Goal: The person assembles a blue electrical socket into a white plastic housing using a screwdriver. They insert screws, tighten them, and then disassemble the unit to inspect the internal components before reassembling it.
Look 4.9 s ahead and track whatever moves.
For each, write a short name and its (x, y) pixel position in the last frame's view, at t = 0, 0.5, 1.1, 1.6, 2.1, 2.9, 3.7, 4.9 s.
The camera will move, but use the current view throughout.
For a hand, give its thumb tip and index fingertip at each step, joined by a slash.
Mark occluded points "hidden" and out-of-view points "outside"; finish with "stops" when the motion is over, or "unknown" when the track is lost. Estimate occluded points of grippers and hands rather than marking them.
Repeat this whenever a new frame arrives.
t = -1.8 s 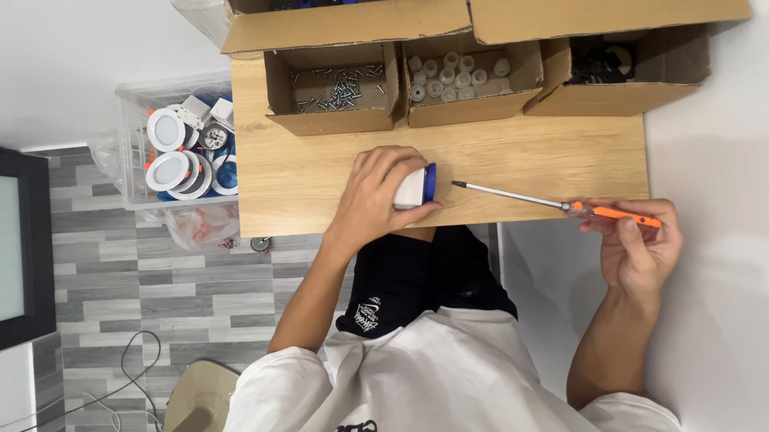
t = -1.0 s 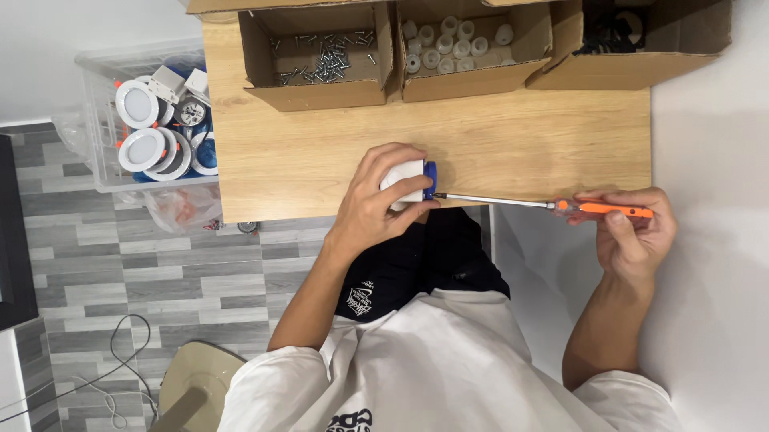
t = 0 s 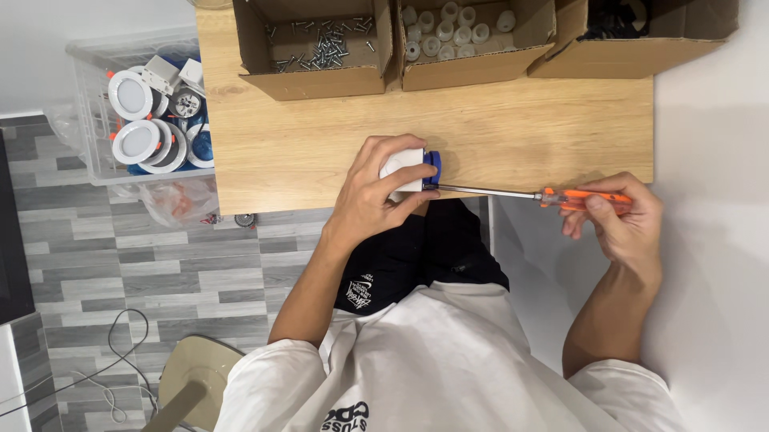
left hand: (438, 190)/(433, 170) (436, 191)/(433, 171) (439, 189)/(432, 170) (439, 189)/(433, 169) (437, 187)/(433, 168) (434, 185)/(432, 171) (424, 186)/(430, 169) (421, 181)/(429, 167)
right hand: (592, 199)/(587, 195) (578, 213)/(591, 200) (582, 205)/(587, 186) (591, 187)/(579, 187) (590, 182)/(573, 182) (588, 188)/(585, 185) (577, 204)/(584, 189) (581, 199)/(586, 186)

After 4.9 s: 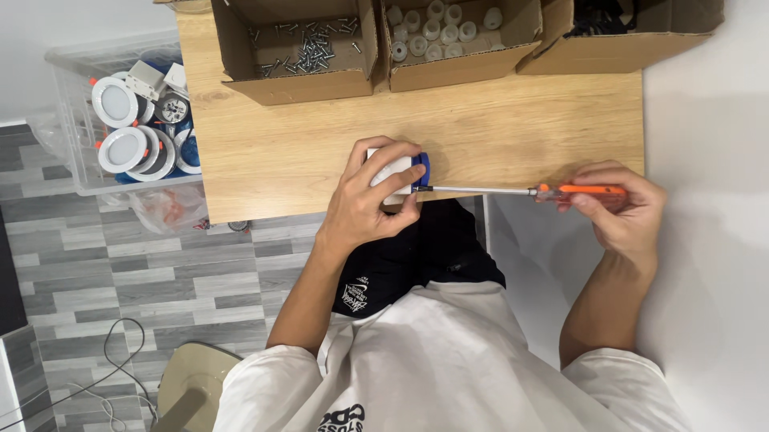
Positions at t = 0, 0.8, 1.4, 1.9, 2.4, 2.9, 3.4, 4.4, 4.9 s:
orange-handled screwdriver: (532, 191) (536, 191) (546, 193) (562, 202) (560, 190) (555, 184) (543, 193) (536, 206) (535, 207)
white plastic socket housing: (390, 174) (389, 174) (389, 174) (388, 172) (388, 173) (393, 176) (395, 189) stops
small silver screw: (422, 188) (422, 188) (424, 187) (431, 193) (298, 26) hidden hidden hidden hidden
left hand: (413, 185)/(421, 171) (414, 184)/(419, 175) (422, 181)/(417, 175) (430, 194)/(428, 190) (307, 29)/(296, 38) (434, 199)/(405, 137) (433, 203)/(415, 177) (433, 212)/(424, 190) (434, 212)/(425, 191)
right hand: (573, 198)/(579, 183) (583, 195)/(586, 184) (597, 195)/(595, 185) (623, 206)/(623, 198) (624, 202)/(617, 193) (603, 213)/(613, 201) (608, 207)/(608, 195) (598, 212)/(594, 201) (593, 205)/(580, 196)

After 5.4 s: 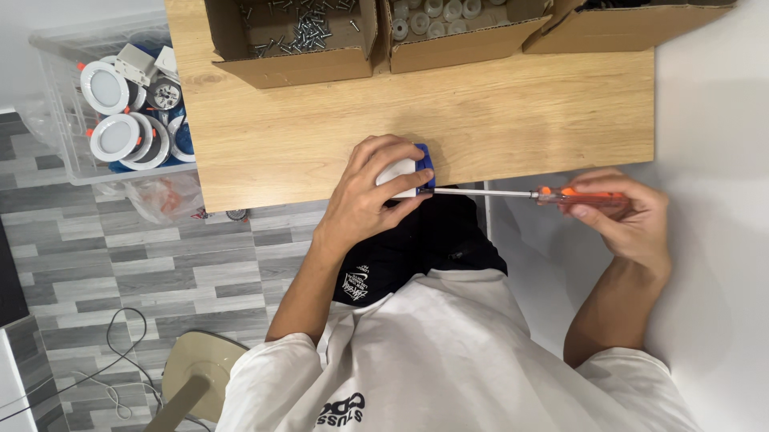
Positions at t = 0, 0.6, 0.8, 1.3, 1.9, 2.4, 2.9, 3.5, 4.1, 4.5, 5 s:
orange-handled screwdriver: (535, 194) (533, 192) (531, 191) (532, 194) (534, 194) (533, 193) (532, 194) (531, 196) (531, 193) (538, 193) (553, 193)
left hand: (434, 193)/(429, 175) (432, 191)/(427, 176) (432, 191)/(427, 175) (431, 192)/(425, 175) (432, 191)/(426, 175) (431, 190)/(426, 175) (432, 192)/(426, 175) (417, 188)/(425, 176) (414, 187)/(423, 177) (417, 185)/(423, 178) (429, 185)/(425, 188)
right hand: (572, 210)/(577, 188) (579, 199)/(583, 185) (568, 207)/(581, 193) (576, 201)/(585, 184) (577, 201)/(587, 186) (577, 194)/(578, 178) (587, 179)/(569, 181) (587, 183)/(566, 180) (571, 202)/(573, 175) (584, 202)/(592, 192) (598, 209)/(615, 201)

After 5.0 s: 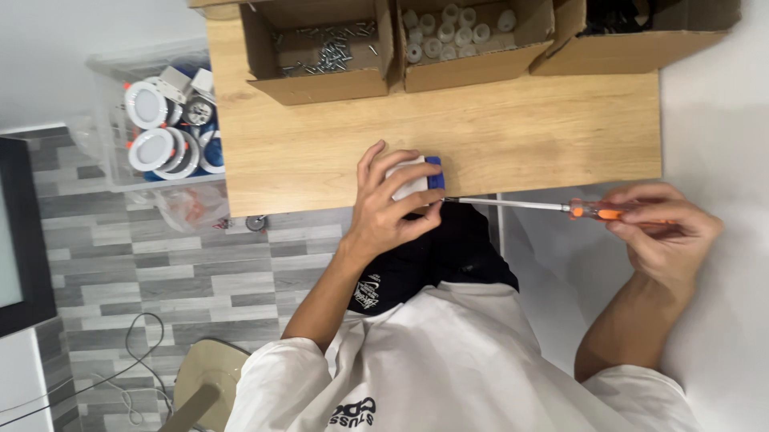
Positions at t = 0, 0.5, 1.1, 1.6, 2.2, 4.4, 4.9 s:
orange-handled screwdriver: (565, 208) (568, 159) (538, 136) (532, 126) (535, 132) (523, 127) (523, 127)
white plastic socket housing: (407, 178) (409, 181) (414, 184) (404, 159) (411, 146) stops
blue lidded electrical socket: (435, 173) (439, 179) (438, 182) (419, 144) (430, 115) outside outside
small silver screw: (442, 199) (336, 31) hidden hidden hidden hidden hidden
left hand: (443, 196)/(439, 198) (336, 37)/(319, 38) (446, 215)/(442, 156) (434, 172)/(426, 117) (440, 165)/(442, 85) outside outside
right hand: (610, 223)/(626, 216) (602, 175)/(621, 173) (564, 152)/(574, 133) (555, 143)/(567, 126) (560, 135)/(582, 104) (696, 12)/(682, 4) (529, 116)/(532, 108)

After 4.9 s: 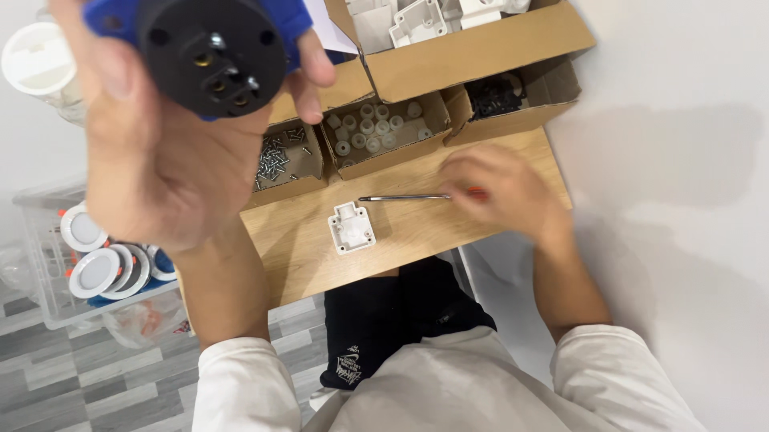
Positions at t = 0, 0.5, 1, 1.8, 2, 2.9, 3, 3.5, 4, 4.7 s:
orange-handled screwdriver: (437, 197) (422, 191) (540, 87) (410, 35) (413, 33) (417, 51) (439, 35) (432, 56) (427, 49) (424, 57)
blue lidded electrical socket: (207, 48) (222, 35) (191, 83) (180, 19) (204, 23) (239, 26) (204, 10) (197, 31) (214, 22) (208, 24)
left hand: (175, 115)/(146, 111) (117, 45)/outside (78, 84)/(198, 6) outside outside outside outside outside outside outside
right hand: (443, 186)/(444, 180) (416, 194)/(419, 191) (554, 93)/(553, 78) (433, 11)/(385, 31) (426, 18)/(382, 33) (432, 40)/(395, 43) (444, 19)/(418, 14) (418, 25)/(378, 53) (395, 18)/(374, 57) (417, 32)/(370, 52)

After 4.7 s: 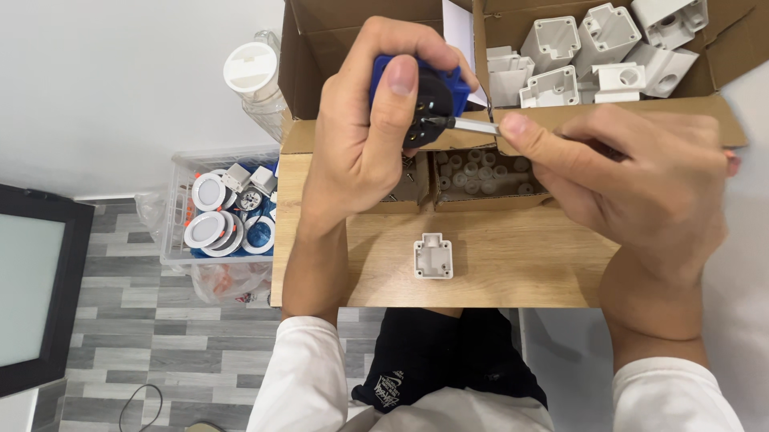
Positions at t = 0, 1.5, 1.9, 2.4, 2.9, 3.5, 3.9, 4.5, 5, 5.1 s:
orange-handled screwdriver: (565, 139) (543, 158) (569, 115) (615, 113) (574, 132) (581, 133) (591, 140) (554, 162) (664, 92) (657, 82)
blue lidded electrical socket: (421, 98) (418, 97) (371, 55) (468, 77) (478, 99) (500, 111) (515, 125) (504, 138) (498, 134) (499, 133)
left hand: (406, 64)/(446, 66) (396, 46)/(438, 65) (344, 21)/(378, 10) (482, 120)/(479, 17) (510, 115)/(499, 32) (510, 117)/(513, 47) (474, 102)/(496, 103) (486, 95)/(527, 96) (484, 71)/(503, 134) (481, 69)/(507, 135)
right hand: (559, 114)/(514, 124) (501, 152)/(488, 142) (536, 109)/(525, 84) (550, 87)/(558, 43) (482, 148)/(509, 48) (479, 174)/(531, 53) (500, 179)/(559, 70) (489, 157)/(519, 81) (624, 92)/(594, 137) (630, 66)/(628, 131)

